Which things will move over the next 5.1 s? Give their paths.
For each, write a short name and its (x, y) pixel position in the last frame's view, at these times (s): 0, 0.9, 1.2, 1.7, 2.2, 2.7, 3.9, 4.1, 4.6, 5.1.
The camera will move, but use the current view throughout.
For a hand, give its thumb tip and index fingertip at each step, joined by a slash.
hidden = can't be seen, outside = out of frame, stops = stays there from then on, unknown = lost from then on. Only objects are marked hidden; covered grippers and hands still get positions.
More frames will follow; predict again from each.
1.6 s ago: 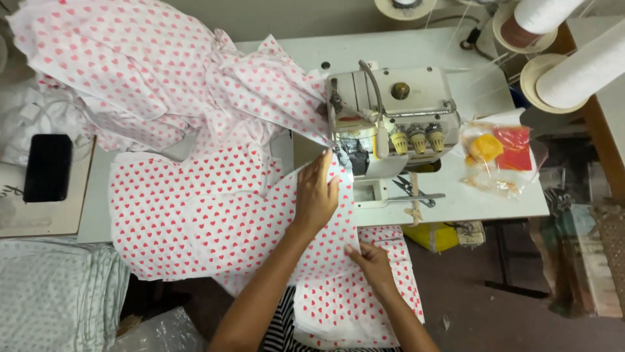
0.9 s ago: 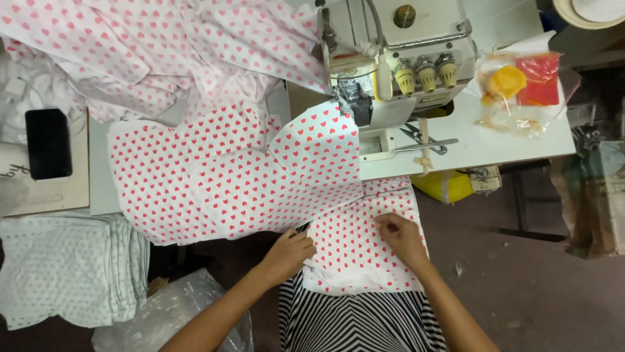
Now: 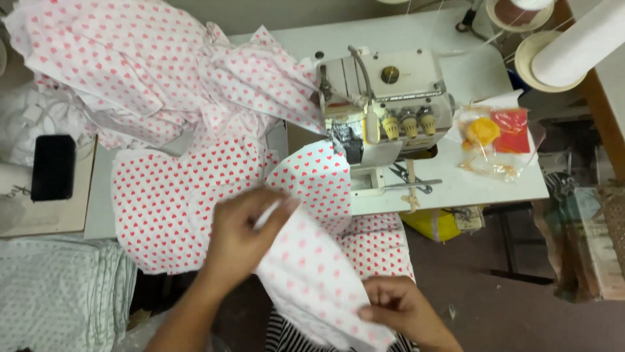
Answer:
white fabric panel with red hearts: (303, 186) (295, 233) (290, 238) (277, 220) (273, 215) hidden hidden hidden hidden hidden
white fabric panel with red hearts: (314, 279) (303, 271) (293, 265) (316, 197) (334, 197) (313, 180) (288, 130) (271, 146) (268, 79) (268, 79)
white fabric panel with red hearts: (176, 200) (176, 200) (176, 200) (176, 200) (176, 200) (176, 200) (176, 200) (176, 200) (178, 208) (200, 185)
left hand: (298, 203)/(295, 205) (229, 217)/(228, 210) (215, 242)/(214, 236) (311, 142)/(313, 135) (342, 168)/(341, 153) (304, 200)/(287, 171) (272, 120)/(241, 99) (245, 130)/(240, 121) (254, 159)/(244, 147) (191, 173)/(192, 174)
right hand: (355, 309)/(377, 310) (367, 263)/(372, 252) (370, 254)/(374, 252) (358, 208)/(369, 193) (361, 189)/(360, 188) (337, 181)/(337, 183) (359, 190)/(359, 207) (386, 212)/(388, 230) (358, 223)/(367, 244) (231, 214)/(232, 183)

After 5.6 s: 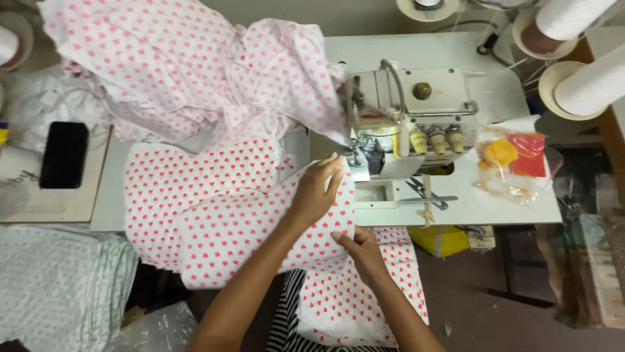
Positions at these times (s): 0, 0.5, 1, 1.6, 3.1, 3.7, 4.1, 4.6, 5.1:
white fabric panel with red hearts: (264, 230) (277, 217) (290, 213) (290, 213) (279, 216) (279, 228) (343, 222) (266, 234) (304, 247)
white fabric panel with red hearts: (352, 298) (352, 298) (362, 291) (371, 290) (358, 233) (360, 272) (346, 286) (394, 294) (344, 344)
left hand: (338, 171)/(341, 167) (348, 201)/(346, 184) (316, 308)/(312, 296) (324, 279)/(324, 282) (364, 179)/(353, 176) (365, 202)/(366, 205) (340, 216)/(349, 214) (377, 254)/(382, 260) (255, 284)/(270, 288)
right hand: (332, 238)/(331, 234) (372, 247)/(374, 240) (375, 301)/(372, 291) (348, 331)/(351, 293) (353, 273)/(347, 259) (331, 329)/(331, 325) outside (354, 272)/(372, 256) (391, 310)/(388, 296)

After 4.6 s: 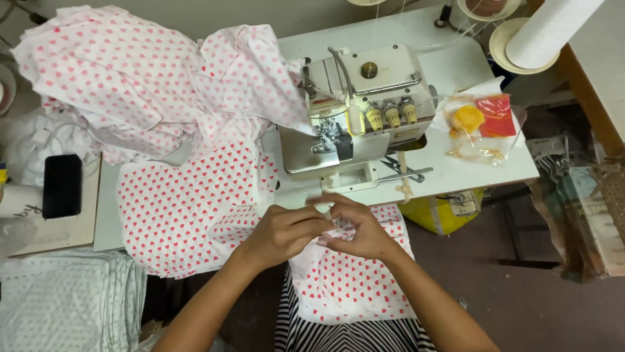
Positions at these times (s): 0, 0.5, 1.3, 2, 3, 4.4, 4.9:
white fabric panel with red hearts: (244, 227) (277, 233) (332, 204) (234, 207) (258, 217) hidden hidden
white fabric panel with red hearts: (317, 246) (258, 278) (330, 237) (306, 213) (331, 185) (285, 143) (280, 139)
left hand: (325, 223)/(331, 227) (192, 254)/(206, 256) (254, 210)/(254, 201) (306, 138)/(300, 139) (329, 161)/(330, 149) (306, 119)/(293, 96) (268, 142)/(261, 131)
right hand: (316, 245)/(332, 228) (347, 272)/(343, 260) (400, 236)/(403, 221) (356, 215)/(360, 199) (356, 179)/(354, 181) (330, 162)/(332, 178) (357, 200)/(363, 218)

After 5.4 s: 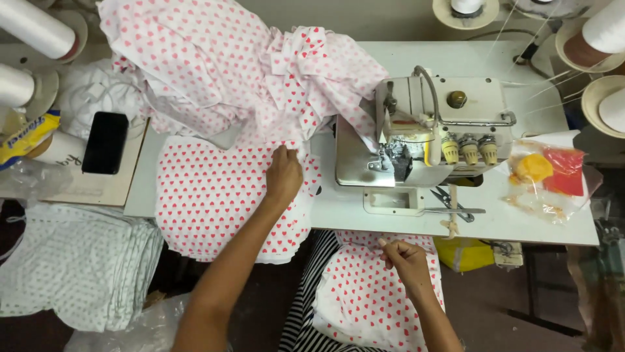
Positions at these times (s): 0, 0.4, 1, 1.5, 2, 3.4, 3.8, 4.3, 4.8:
white fabric panel with red hearts: (232, 200) (231, 201) (254, 220) (308, 219) (313, 210) (280, 209) (339, 212) (312, 249) (291, 229)
white fabric panel with red hearts: (373, 293) (373, 293) (373, 293) (373, 293) (376, 285) (357, 220) (357, 250) (318, 282) (361, 206)
left hand: (296, 158)/(294, 157) (281, 157)/(279, 158) (335, 149)/(333, 148) (373, 189)/(368, 157) (331, 285)/(332, 282) (373, 173)/(367, 164) (345, 194)/(350, 193) (268, 221)/(272, 223) (368, 163)/(369, 156)
right hand: (382, 242)/(391, 266) (283, 212)/(296, 180) (317, 244)/(317, 253) (394, 256)/(394, 251) (386, 301)/(383, 283) (379, 226)/(384, 224) (395, 268)/(396, 265) (401, 291)/(414, 286) (384, 208)/(390, 198)

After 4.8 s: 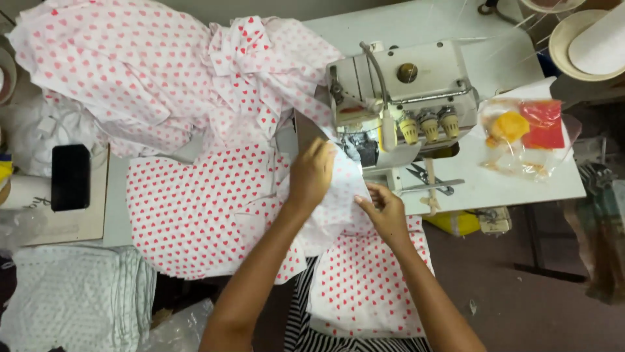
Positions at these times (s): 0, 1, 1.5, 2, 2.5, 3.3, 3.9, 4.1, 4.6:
white fabric panel with red hearts: (332, 205) (309, 184) (298, 163) (298, 139) (271, 92) (279, 94) stops
white fabric panel with red hearts: (190, 205) (190, 205) (190, 205) (190, 205) (190, 205) (161, 213) (276, 227) (282, 227) (286, 219)
left hand: (334, 157)/(334, 149) (270, 184)/(263, 162) (335, 138)/(324, 111) (281, 125)/(255, 111) (232, 105)/(223, 97) (137, 183)/(143, 185) (334, 178)/(332, 157) (338, 180)/(334, 155) (319, 306)/(315, 295)
right hand: (358, 202)/(364, 189) (358, 204)/(357, 208) (354, 184)/(351, 191) (372, 198)/(375, 217) (364, 235)/(375, 258) (203, 256)/(205, 250) (359, 249)/(360, 251) (376, 242)/(375, 238) (380, 283)/(375, 273)

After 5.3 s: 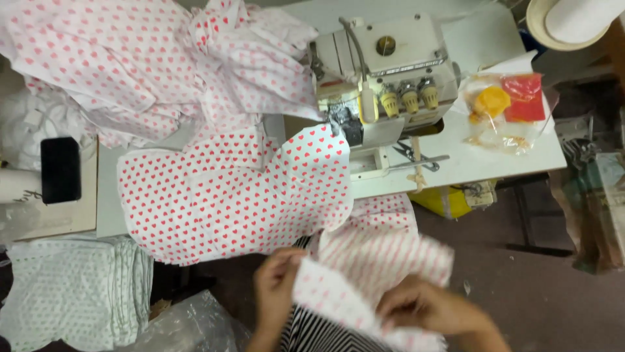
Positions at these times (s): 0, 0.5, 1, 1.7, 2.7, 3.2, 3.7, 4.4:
white fabric panel with red hearts: (273, 196) (234, 170) (224, 197) (312, 216) (265, 238) (263, 205) hidden hidden
white fabric panel with red hearts: (361, 288) (284, 206) (273, 219) (269, 297) (297, 190) (329, 165) (307, 157) (278, 125)
left hand: (297, 255)/(303, 254) (330, 136)/(321, 136) (313, 160)/(301, 161) (245, 227)/(242, 220) (311, 130)/(309, 132) (342, 153)/(337, 136) (300, 164)/(277, 137) (314, 119)/(304, 93)
right hand: (385, 324)/(383, 322) (340, 214)/(336, 214) (330, 218)/(332, 217) (389, 234)/(387, 230) (356, 199)/(366, 177) (362, 170)/(360, 169) (338, 166)/(338, 166) (338, 162)/(338, 170)

